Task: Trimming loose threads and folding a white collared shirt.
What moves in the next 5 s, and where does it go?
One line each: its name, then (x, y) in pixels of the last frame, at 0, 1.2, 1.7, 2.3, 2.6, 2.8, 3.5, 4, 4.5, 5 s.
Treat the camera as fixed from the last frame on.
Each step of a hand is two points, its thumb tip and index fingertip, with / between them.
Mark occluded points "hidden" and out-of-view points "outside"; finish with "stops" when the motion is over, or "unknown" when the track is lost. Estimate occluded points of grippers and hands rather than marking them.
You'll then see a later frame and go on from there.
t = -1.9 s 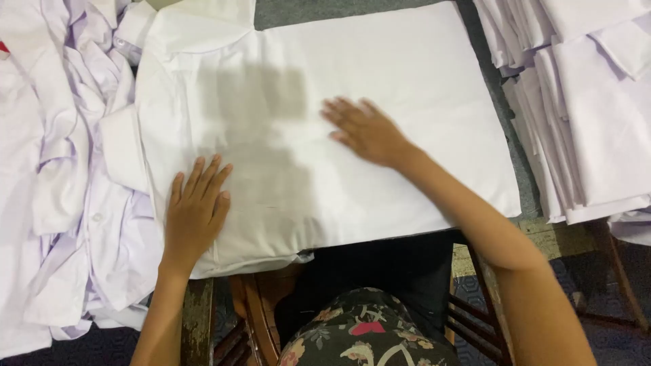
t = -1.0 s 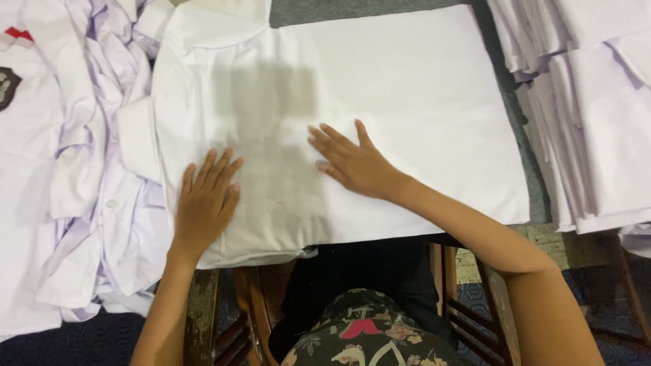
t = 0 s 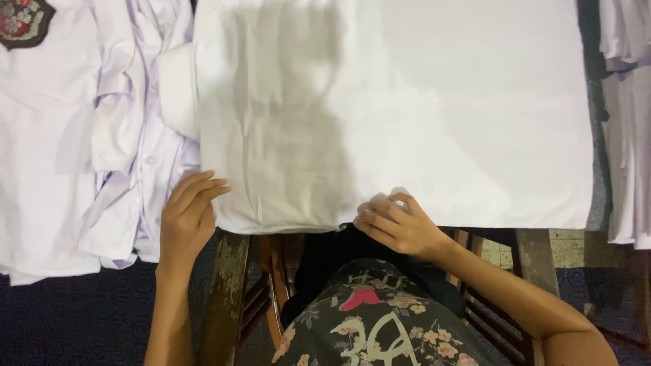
white collared short-sleeved shirt: (387, 100) (387, 100) (387, 100) (387, 100) (387, 100) (387, 100) (382, 101) (386, 91) (385, 73) (387, 67)
left hand: (207, 192)/(226, 188) (214, 210)/(226, 190) (227, 203)/(222, 185) (223, 200)/(225, 188) (220, 195)/(223, 186) (220, 196)/(225, 188) (194, 196)/(220, 183) (183, 178)/(193, 164) (198, 145)/(184, 138) (205, 144)/(188, 142)
right hand: (362, 230)/(358, 224) (371, 241)/(373, 237) (363, 235)/(368, 230) (367, 227)/(370, 228) (368, 249)/(378, 247) (381, 236)/(375, 231) (524, 225)/(487, 181) (611, 153)/(589, 152) (577, 117)/(598, 121) (416, 170)/(405, 167)

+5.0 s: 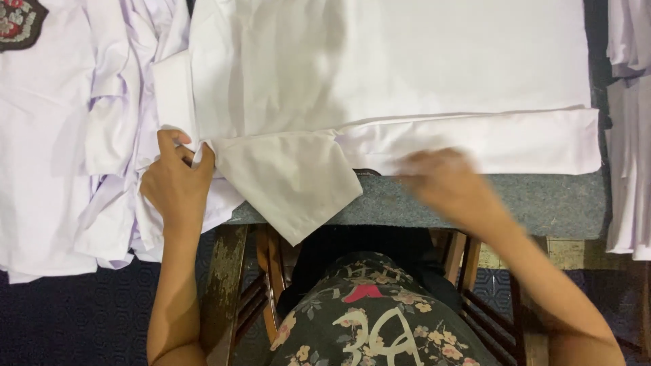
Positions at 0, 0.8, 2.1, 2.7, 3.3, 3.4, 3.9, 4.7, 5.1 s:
left hand: (202, 148)/(184, 146) (204, 150)/(186, 150) (330, 169)/(323, 132) stops
right hand: (414, 178)/(402, 174) (332, 61)/(338, 41) (378, 162)/(374, 127) (416, 124)/(418, 114) (443, 143)/(442, 145) (443, 200)/(442, 190) (400, 190)/(392, 152) (527, 133)/(534, 97) (605, 162)/(601, 159)

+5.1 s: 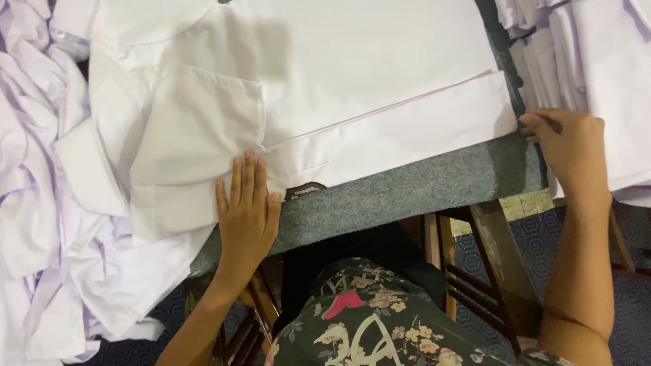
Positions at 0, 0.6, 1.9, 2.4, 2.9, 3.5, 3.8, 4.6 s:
white collared short-sleeved shirt: (297, 89) (297, 89) (297, 89) (297, 89) (297, 89) (302, 101) (302, 102) (311, 121)
left hand: (276, 195)/(261, 160) (276, 195)/(262, 160) (302, 177)/(291, 139) (255, 211)/(228, 184) (147, 237)/(121, 238) (142, 232)/(144, 241) (137, 230)/(151, 242) (144, 257)/(90, 274)
right hand: (527, 118)/(524, 116) (539, 113)/(552, 98) (298, 159)/(288, 155) (330, 182)/(323, 146) (393, 150)/(398, 110) (517, 131)/(519, 118) (503, 137)/(491, 150) (504, 162)/(519, 165)

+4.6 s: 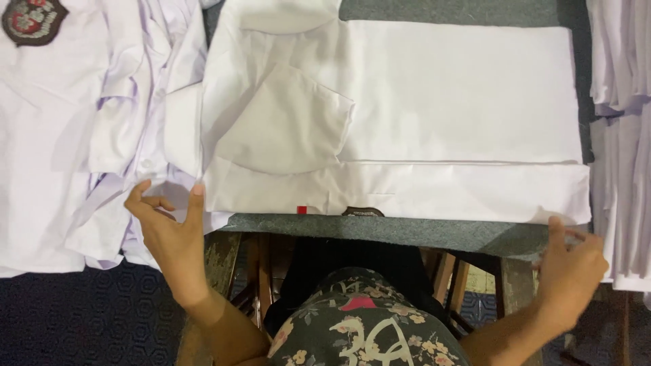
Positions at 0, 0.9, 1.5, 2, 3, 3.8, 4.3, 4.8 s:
left hand: (200, 187)/(151, 184) (307, 161)/(269, 132) (270, 163)/(259, 131) (209, 148)/(231, 121) (244, 156)/(247, 126) (235, 126)/(245, 118) (254, 168)/(251, 139) (222, 172)/(220, 140)
right hand: (554, 222)/(568, 229) (275, 146)/(253, 117) (315, 88)/(334, 74) (313, 180)/(288, 164) (333, 204)/(311, 187) (324, 145)/(327, 143) (299, 196)/(282, 153) (271, 153)/(270, 148)

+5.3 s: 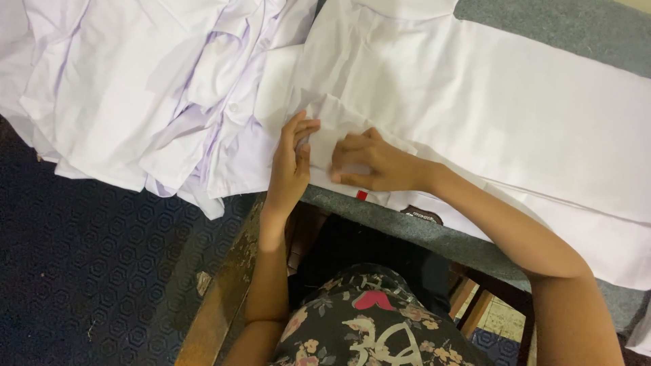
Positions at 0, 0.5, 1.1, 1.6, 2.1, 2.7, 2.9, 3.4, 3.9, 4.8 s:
white collared short-sleeved shirt: (466, 122) (463, 121) (461, 122) (461, 121) (465, 121) (467, 125) (469, 121) (469, 126) (469, 126) (474, 138)
left hand: (304, 140)/(306, 108) (304, 142)/(307, 111) (304, 142)/(311, 115) (305, 142)/(316, 118) (303, 141)/(318, 121) (303, 141)/(318, 123) (311, 148)/(330, 124) (347, 125)/(334, 93) (303, 140)/(310, 125) (286, 142)/(262, 170)
right hand: (332, 183)/(332, 178) (340, 177)/(331, 163) (346, 208)/(339, 167) (330, 239)/(321, 216) (354, 220)/(345, 200) (366, 189)/(362, 160) (359, 213)/(349, 204) (379, 183)/(385, 151) (490, 203)/(487, 185) (648, 270)/(637, 285)

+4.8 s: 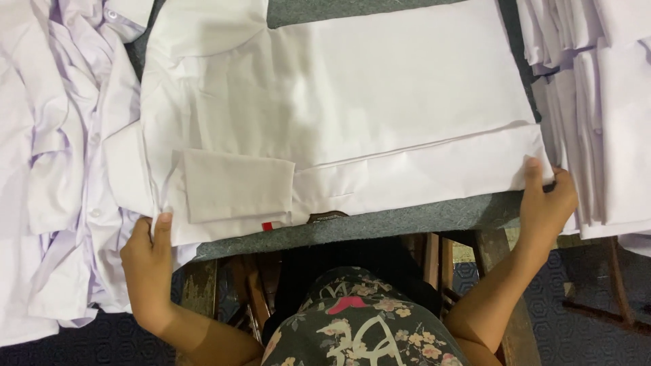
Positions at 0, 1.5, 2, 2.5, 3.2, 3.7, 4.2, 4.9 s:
white collared short-sleeved shirt: (336, 122) (333, 120) (333, 120) (331, 119) (331, 121) (336, 141) stops
left hand: (166, 213)/(159, 249) (287, 216)/(291, 174) (170, 86)/(181, 86) (173, 49)/(155, 44) (128, 43)/(97, 56) (143, 131)/(142, 130) (180, 95)/(173, 104) (156, 161)/(186, 150)
right hand: (534, 158)/(537, 174) (469, 152)/(485, 128) (429, 43)/(423, 39) (472, 28)/outside (492, 43)/(491, 38) (502, 100)/(491, 92) (481, 103)/(473, 95) (472, 89)/(467, 87)

